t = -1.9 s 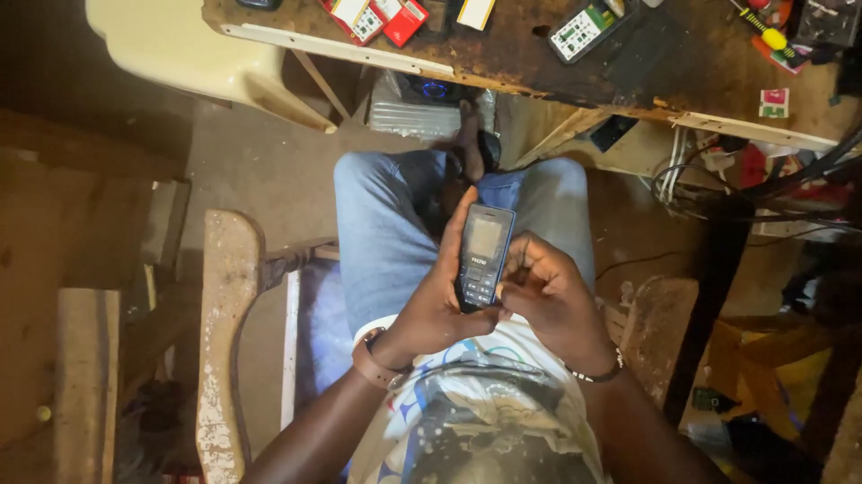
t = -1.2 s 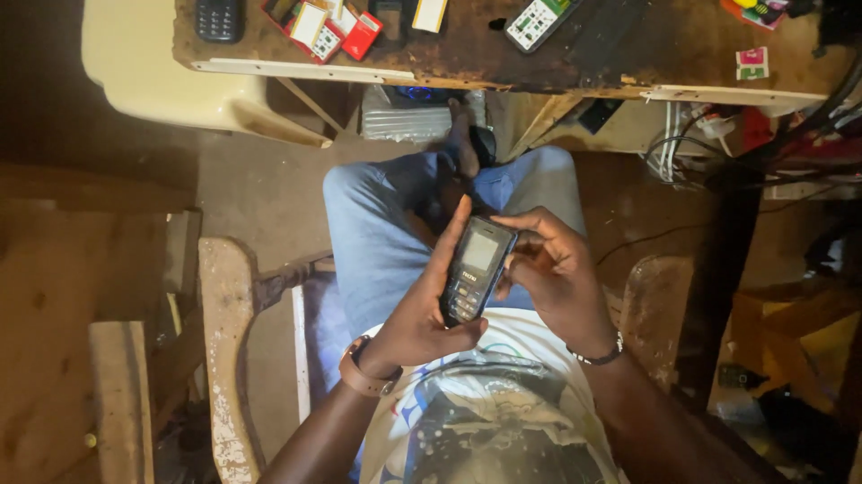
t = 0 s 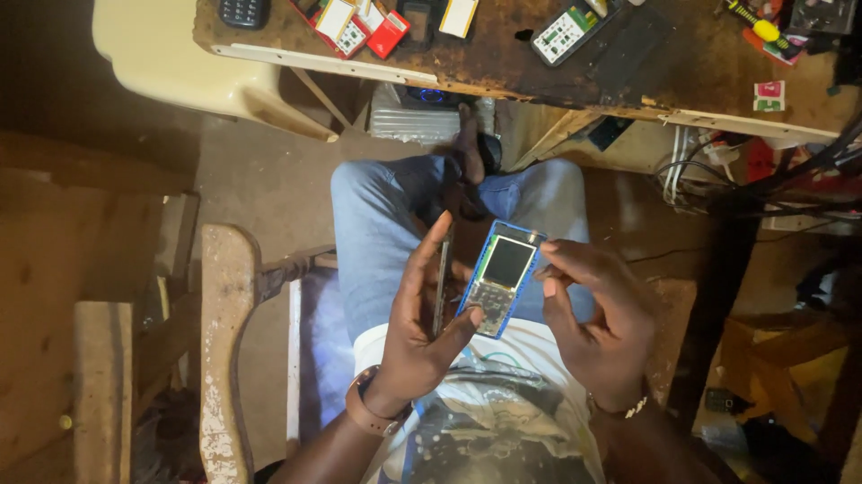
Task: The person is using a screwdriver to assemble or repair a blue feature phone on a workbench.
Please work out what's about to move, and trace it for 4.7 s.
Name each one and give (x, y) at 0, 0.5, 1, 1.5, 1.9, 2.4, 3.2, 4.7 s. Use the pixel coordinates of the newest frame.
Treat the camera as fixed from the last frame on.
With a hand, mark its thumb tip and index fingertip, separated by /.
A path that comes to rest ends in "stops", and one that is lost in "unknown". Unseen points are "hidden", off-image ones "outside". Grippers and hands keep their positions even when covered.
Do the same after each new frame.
blue feature phone: (500, 280) (501, 278) (497, 279) (495, 289) (498, 299) (499, 310) (505, 317) (514, 311)
black phone front cover with keypad: (442, 280) (444, 279) (433, 285) (431, 296) (430, 308) (430, 323) (428, 333) (440, 331)
left hand: (483, 307)/(444, 220) (482, 306)/(446, 221) (473, 317)/(435, 223) (470, 326)/(431, 231) (473, 341)/(429, 238) (472, 350)/(426, 253) (477, 375)/(430, 258) (473, 371)/(444, 261)
right hand: (550, 276)/(549, 252) (538, 290)/(539, 269) (498, 328)/(502, 330) (501, 342)/(502, 345) (509, 345)/(504, 355) (513, 351)/(508, 355) (520, 371)/(517, 372) (557, 312)/(552, 278)

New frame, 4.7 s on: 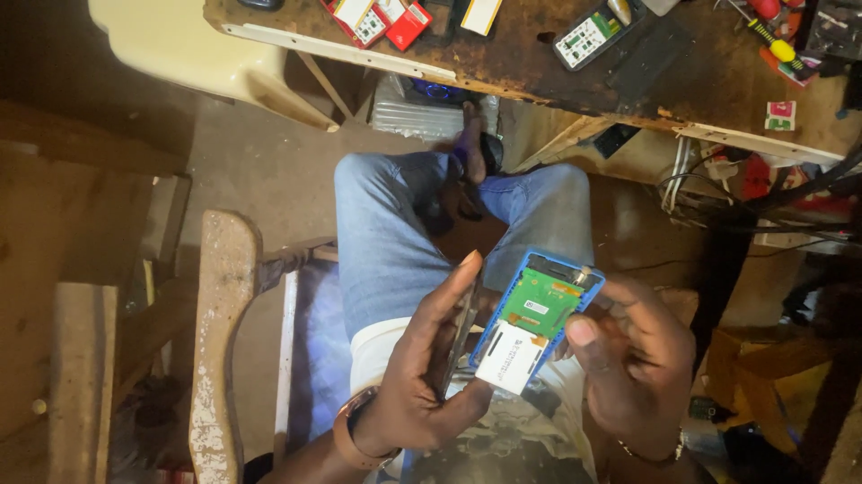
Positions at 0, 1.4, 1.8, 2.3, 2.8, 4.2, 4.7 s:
blue feature phone: (535, 317) (529, 319) (531, 322) (534, 325) (535, 325) (543, 340) (549, 349)
black phone front cover with keypad: (459, 335) (457, 343) (460, 345) (465, 352) (466, 355) (460, 353) (467, 356)
left hand: (491, 377)/(467, 263) (488, 382)/(464, 281) (488, 384)/(468, 284) (492, 388)/(477, 286) (494, 391)/(480, 283) (491, 396)/(481, 275) (492, 399)/(485, 282)
right hand: (579, 321)/(570, 286) (536, 361)/(562, 279) (541, 357)/(562, 282) (544, 337)/(543, 285) (541, 335)/(538, 292) (571, 353)/(558, 308) (572, 363)/(546, 336)

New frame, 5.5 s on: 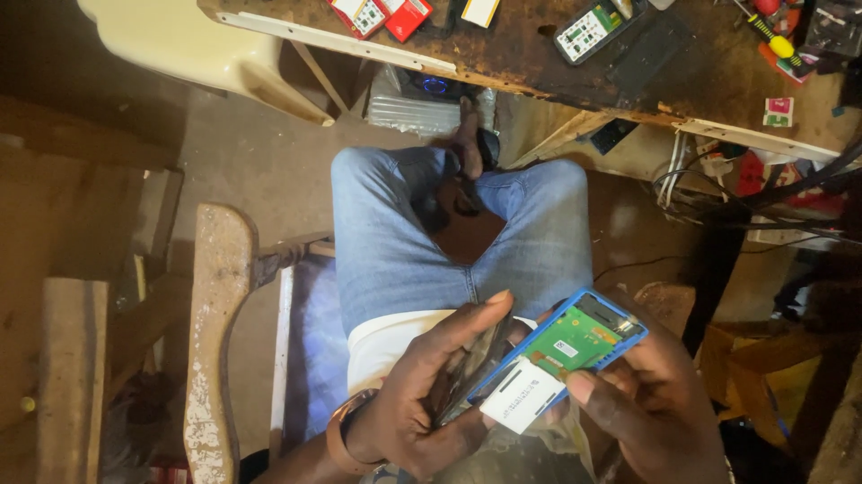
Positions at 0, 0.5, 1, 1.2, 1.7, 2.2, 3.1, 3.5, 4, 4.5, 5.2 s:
blue feature phone: (555, 358) (553, 352) (549, 352) (542, 349) (526, 339) (519, 319) (513, 300) (504, 293) (502, 303) (497, 283) (494, 290)
black phone front cover with keypad: (474, 370) (471, 368) (470, 363) (469, 352) (468, 327) (452, 301) (510, 301) (503, 294) (502, 306) (497, 285) (494, 291)
left hand: (492, 413)/(498, 301) (490, 410)/(492, 302) (494, 415)/(488, 297) (494, 415)/(489, 287) (497, 365)/(477, 262) (485, 325)/(442, 234) (522, 332)/(511, 241) (513, 337)/(506, 241) (510, 351)/(501, 277) (446, 268)/(455, 308) (482, 325)/(489, 263)
right hand: (571, 373)/(551, 330) (577, 369)/(556, 320) (567, 368)/(551, 322) (558, 366)/(538, 342) (533, 352)/(515, 294) (537, 318)/(510, 297) (545, 290)/(509, 281) (545, 279)/(518, 290) (539, 249)/(560, 295) (523, 265)/(516, 274) (551, 252)/(505, 271)

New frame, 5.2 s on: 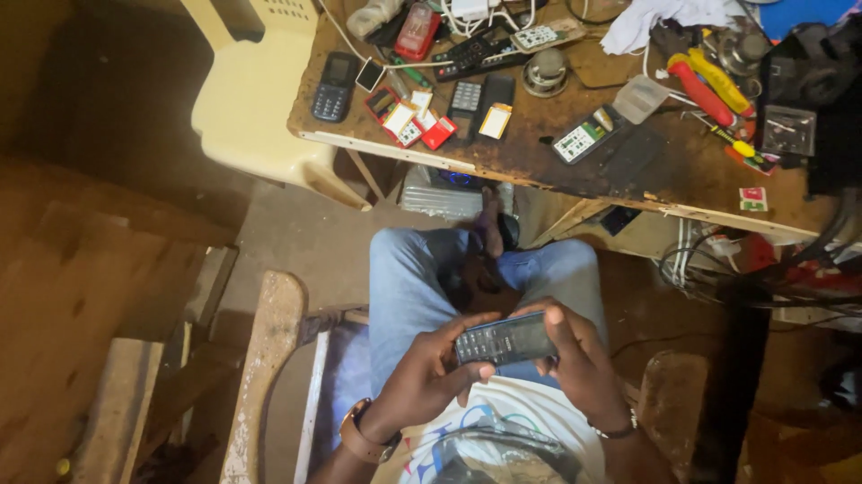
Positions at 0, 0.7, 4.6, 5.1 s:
blue feature phone: (506, 340) (500, 304) (394, 84) (394, 84)
black phone front cover with keypad: (506, 342) (500, 306) (394, 84) (394, 84)
left hand: (494, 367)/(501, 317) (475, 297)/(486, 261) unknown
right hand: (554, 307)/(517, 327) (538, 275)/(515, 281) outside unknown

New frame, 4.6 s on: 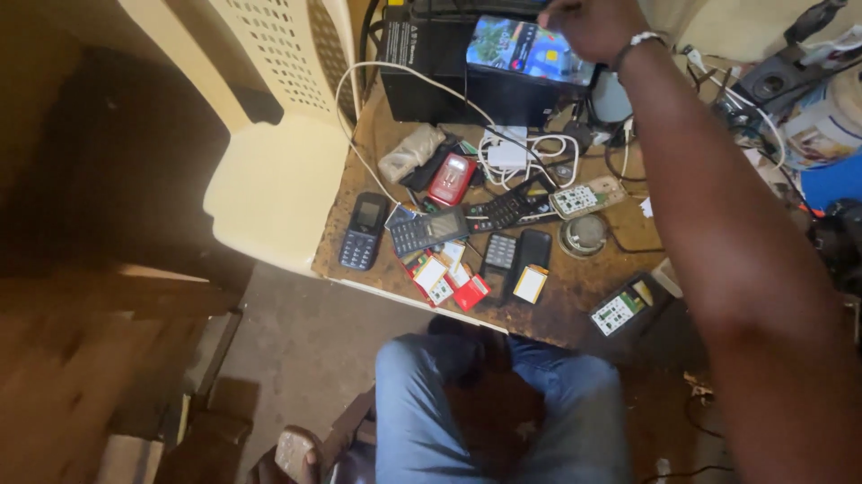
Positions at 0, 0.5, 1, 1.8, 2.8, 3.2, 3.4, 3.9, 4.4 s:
blue feature phone: (428, 230) (428, 230) (428, 230) (428, 230) (428, 230) (428, 230) (428, 230) (453, 216) (551, 416)
smartphone with lit screen: (531, 51) (525, 65) (515, 89) (515, 89) hidden hidden hidden hidden hidden

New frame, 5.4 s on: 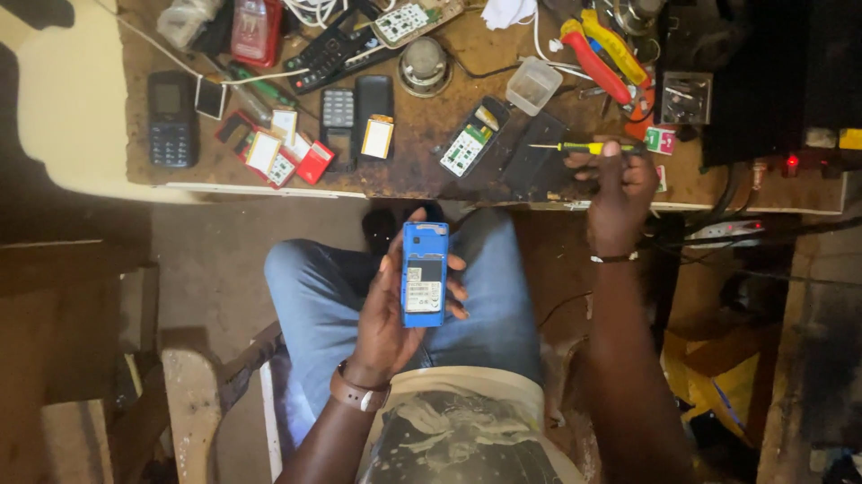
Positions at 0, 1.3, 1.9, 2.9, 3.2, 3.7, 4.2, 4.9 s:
blue feature phone: (424, 274) (434, 304) (434, 310) (419, 304) (400, 316) (401, 307) (396, 300) (396, 287)
yellow and black screwdriver: (593, 148) (507, 290) (502, 305) (484, 358) (478, 354) (483, 354) (481, 336) (476, 327)
left hand: (382, 262)/(419, 215) (368, 291)/(443, 248) (411, 312)/(457, 269) (422, 346)/(443, 279) (397, 342)/(428, 285) (401, 329)/(417, 277) (401, 324)/(411, 273) (397, 308)/(417, 265)
right hand: (612, 145)/(598, 142) (526, 298)/(517, 276) (504, 317)/(502, 296) (481, 375)/(477, 354) (496, 364)/(474, 342) (475, 364)/(477, 350) (472, 352)/(467, 336) (463, 344)/(487, 293)

